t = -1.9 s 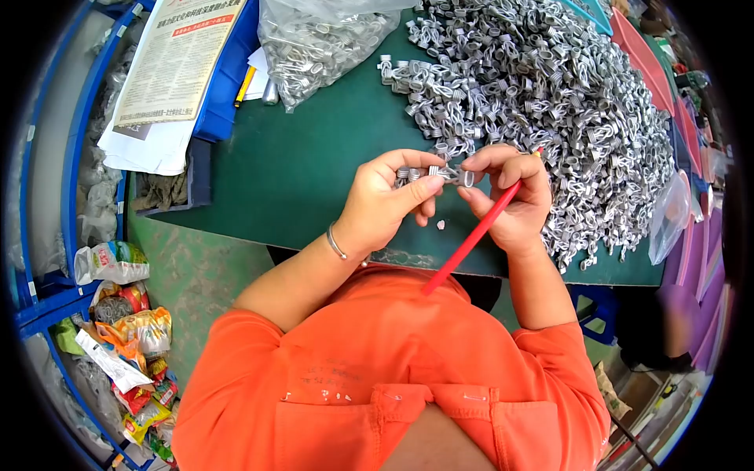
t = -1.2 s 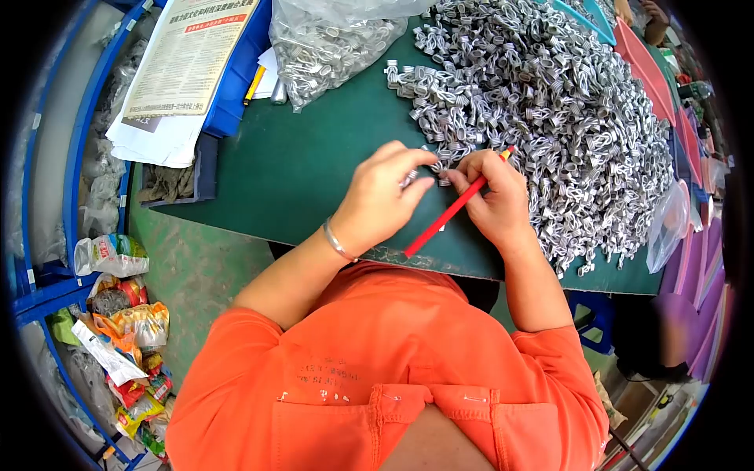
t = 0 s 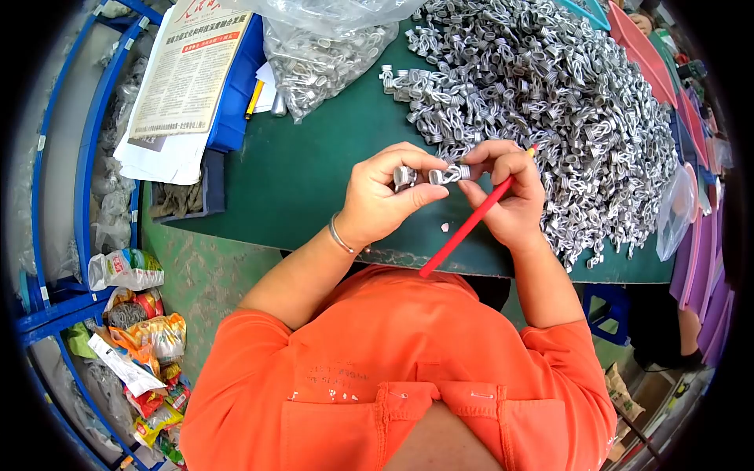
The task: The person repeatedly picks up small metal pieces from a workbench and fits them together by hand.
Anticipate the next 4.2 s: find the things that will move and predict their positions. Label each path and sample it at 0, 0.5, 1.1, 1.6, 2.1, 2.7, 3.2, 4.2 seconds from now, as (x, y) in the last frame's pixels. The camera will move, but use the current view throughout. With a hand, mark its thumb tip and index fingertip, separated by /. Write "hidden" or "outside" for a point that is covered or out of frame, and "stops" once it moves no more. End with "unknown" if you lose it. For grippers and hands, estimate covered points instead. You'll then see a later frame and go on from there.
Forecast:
red pencil: (478, 214) (501, 227) (496, 200) (470, 201) (448, 171) (458, 184) (466, 207) (469, 194)
small silver metal piece: (403, 177) (413, 155) (397, 162) (380, 173) (370, 143) hidden hidden hidden
small silver metal piece: (449, 174) (432, 187) (411, 163) (396, 169) hidden hidden hidden hidden
small silver metal piece: hidden hidden (442, 156) (435, 161) (390, 172) (369, 249) hidden hidden
left hand: (441, 192)/(440, 167) (428, 155)/(446, 155) (436, 170)/(431, 150) (428, 174)/(418, 150) (390, 134)/(411, 130) (367, 229)/(380, 227) (415, 286)/(416, 271) (431, 176)/(424, 152)
right hand: (462, 183)/(495, 180) (490, 165)/(517, 170) (469, 142)/(493, 145) (452, 172)/(485, 165) (450, 137)/(465, 133) (448, 150)/(462, 143) (449, 163)/(467, 152) (457, 164)/(483, 153)

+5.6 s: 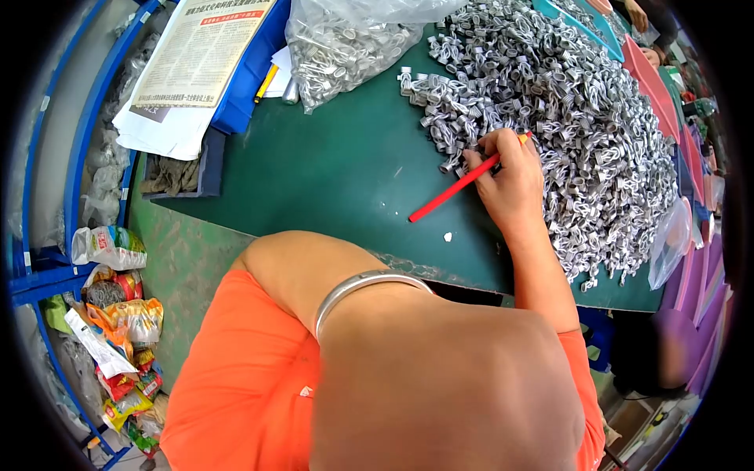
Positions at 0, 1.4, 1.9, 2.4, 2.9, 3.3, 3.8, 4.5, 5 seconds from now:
red pencil: (468, 179) (493, 203) (457, 198) (505, 197) (484, 196) (497, 208) (462, 215) (509, 197) (488, 201)
small silver metal piece: hidden (416, 140) (399, 122) (424, 147) (406, 147) (405, 129) hidden hidden (403, 136)
small silver metal piece: hidden (475, 146) (458, 144) (440, 142) (422, 140) (422, 160) hidden hidden hidden
small silver metal piece: hidden hidden hidden (468, 147) (466, 142) (452, 147) hidden hidden (424, 136)
small silver metal piece: hidden hidden hidden hidden hidden hidden hidden (479, 153) (472, 139)
left hand: outside/(506, 465) (456, 148)/(462, 139) (431, 113)/(435, 119) (459, 167)/(455, 141) (455, 153)/(457, 129) (449, 122)/(463, 126) (458, 437)/(490, 443) (489, 193)/(470, 196) (460, 158)/(456, 139)
right hand: (473, 155)/(494, 151) (484, 164)/(522, 161) (457, 172)/(473, 161) (500, 139)/(516, 147) (482, 156)/(511, 153) (496, 157)/(522, 164) (478, 183)/(476, 176) (504, 148)/(523, 152) (483, 160)/(512, 162)

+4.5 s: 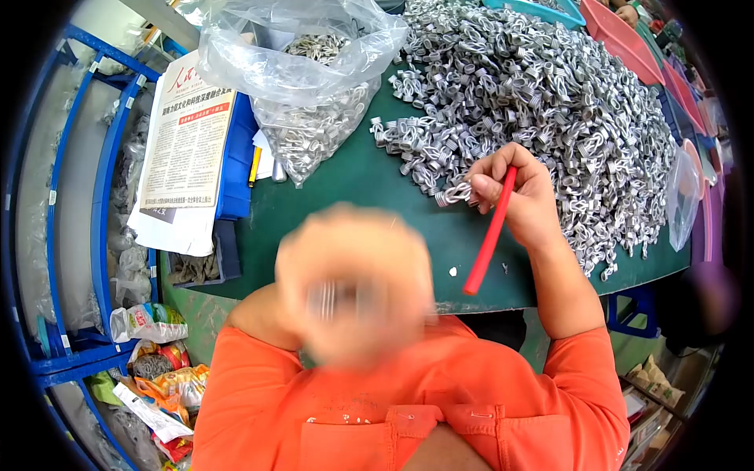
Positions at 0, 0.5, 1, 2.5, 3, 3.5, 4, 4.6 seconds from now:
red pencil: (494, 227) (474, 236) (472, 237) (477, 240) (468, 235) (463, 230) (493, 221) (485, 264)
small silver metal piece: hidden (380, 198) (392, 194) (388, 204) (388, 195) (368, 178) hidden hidden
small silver metal piece: (455, 193) (446, 180) (451, 188) (403, 203) (404, 195) hidden hidden hidden
small silver metal piece: hidden hidden hidden (440, 196) (450, 189) (394, 204) (351, 332) hidden
small silver metal piece: hidden hidden hidden hidden hidden hidden (453, 199) (437, 232)
left hand: (416, 287)/(403, 291) (437, 205)/(430, 186) (430, 191)/(437, 187) (436, 204)/(433, 184) (434, 193)/(436, 180) (401, 166)/(412, 164) (361, 312)/(367, 313) (401, 340)/(405, 326)
right hand: (477, 181)/(497, 178) (461, 197)/(489, 191) (462, 201)/(496, 194) (455, 194)/(475, 185) (458, 200)/(493, 189) (471, 207)/(479, 195) (479, 193)/(492, 183) (458, 223)/(471, 213)

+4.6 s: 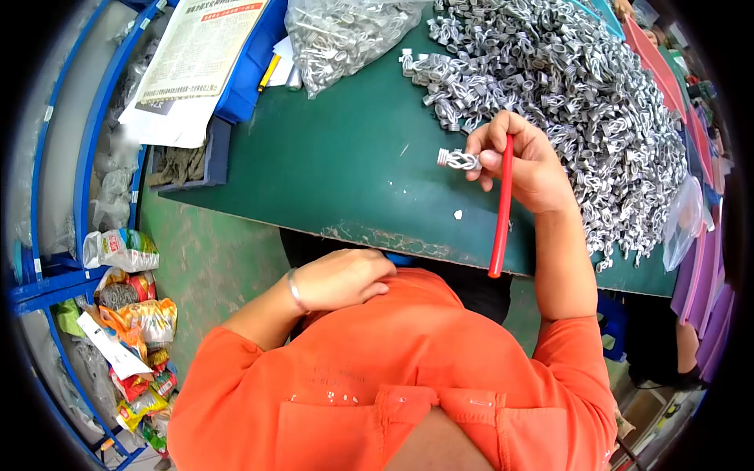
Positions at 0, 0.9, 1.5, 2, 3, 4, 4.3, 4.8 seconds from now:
red pencil: (503, 204) (517, 185) (514, 192) (498, 187) (529, 157) (529, 156) (539, 170) (521, 163)
small silver metal piece: (458, 159) (427, 141) (423, 138) (428, 155) hidden (446, 111) hidden hidden
small silver metal piece: hidden (509, 149) (473, 140) (472, 152) hidden hidden hidden hidden
small silver metal piece: hidden hidden hidden hidden hidden (493, 118) (426, 104) hidden
left hand: (389, 282)/(395, 268) (423, 113)/(450, 124) (459, 155)/(455, 132) (461, 169)/(461, 144) (462, 101)/(456, 88) (480, 118)/(485, 114) (435, 63)/(450, 71) (450, 137)/(447, 121)
right hand: (483, 154)/(498, 147) (510, 158)/(533, 148) (497, 143)/(525, 143) (479, 160)/(513, 158) (527, 110)/(514, 103) (502, 134)/(536, 121) (516, 129)/(538, 122) (508, 121)/(520, 119)

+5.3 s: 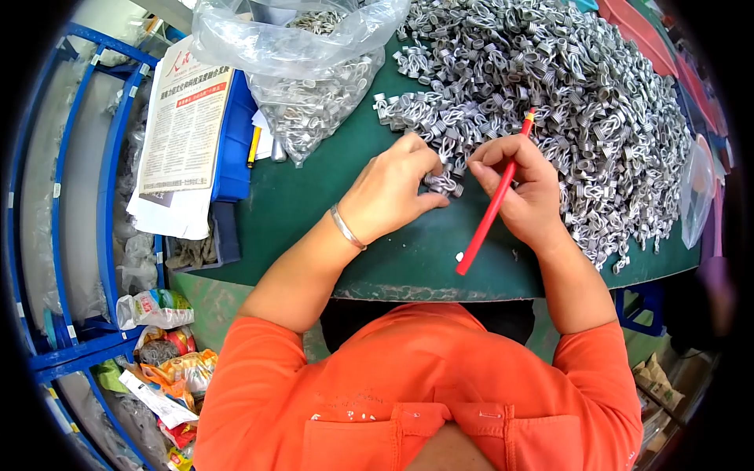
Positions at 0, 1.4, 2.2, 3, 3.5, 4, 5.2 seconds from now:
red pencil: (495, 200) (507, 205) (487, 211) (485, 244) (477, 245) (480, 239) (484, 237)
small silver metal piece: (441, 184) (467, 178) (373, 271) hidden hidden hidden hidden
small silver metal piece: hidden hidden (435, 219) (427, 236) (429, 242) (433, 218) (391, 234)
left hand: (439, 195)/(437, 167) (458, 199)/(455, 177) (394, 234)/(404, 238) (422, 300)/(425, 279) (436, 243)/(428, 214) (423, 208)/(431, 188) (441, 232)/(423, 215)
right hand: (477, 167)/(487, 161) (480, 183)/(491, 168) (467, 182)/(482, 177) (451, 226)/(462, 206) (454, 234)/(470, 219) (453, 216)/(485, 207) (451, 216)/(474, 202)

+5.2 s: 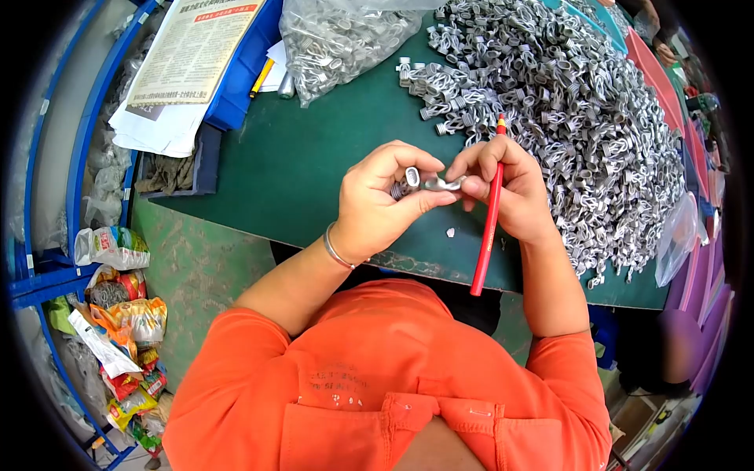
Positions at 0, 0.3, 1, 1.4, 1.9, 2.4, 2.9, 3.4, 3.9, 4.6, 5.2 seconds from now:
red pencil: (490, 212) (492, 203) (537, 184) (500, 157) (505, 162) (518, 197) (512, 192) (512, 186) (490, 178) (515, 190) (513, 184)
small silver metal piece: (408, 180) (401, 169) hidden hidden (431, 131) (444, 141) (434, 136) (436, 126) hidden hidden hidden
small silver metal piece: (442, 183) (455, 168) hidden hidden hidden hidden hidden hidden hidden hidden hidden
small silver metal piece: hidden hidden hidden hidden hidden (484, 152) (475, 151) (484, 144) (412, 135) (442, 154) (437, 142)
clump of silver metal pieces: (441, 86) (441, 86) (460, 95) (471, 144) (462, 177) stops
left hand: (449, 196)/(436, 173) (439, 181)/(433, 154) (418, 73)/(436, 52) (430, 147)/(461, 120) (445, 139)/(457, 118) (470, 165)/(466, 154) (465, 159)/(462, 132) (464, 140)/(464, 132) (431, 92)/(439, 99) (473, 173)/(466, 151) (467, 145)/(470, 140)
right hand: (461, 184)/(486, 176) (467, 181)/(501, 176) (539, 140)/(554, 152) (498, 150)/(516, 145) (506, 146)/(518, 142) (502, 157)/(530, 168) (497, 152)/(516, 148) (491, 160)/(528, 154) (485, 167)/(501, 162) (499, 144)/(521, 153) (490, 158)/(527, 161)

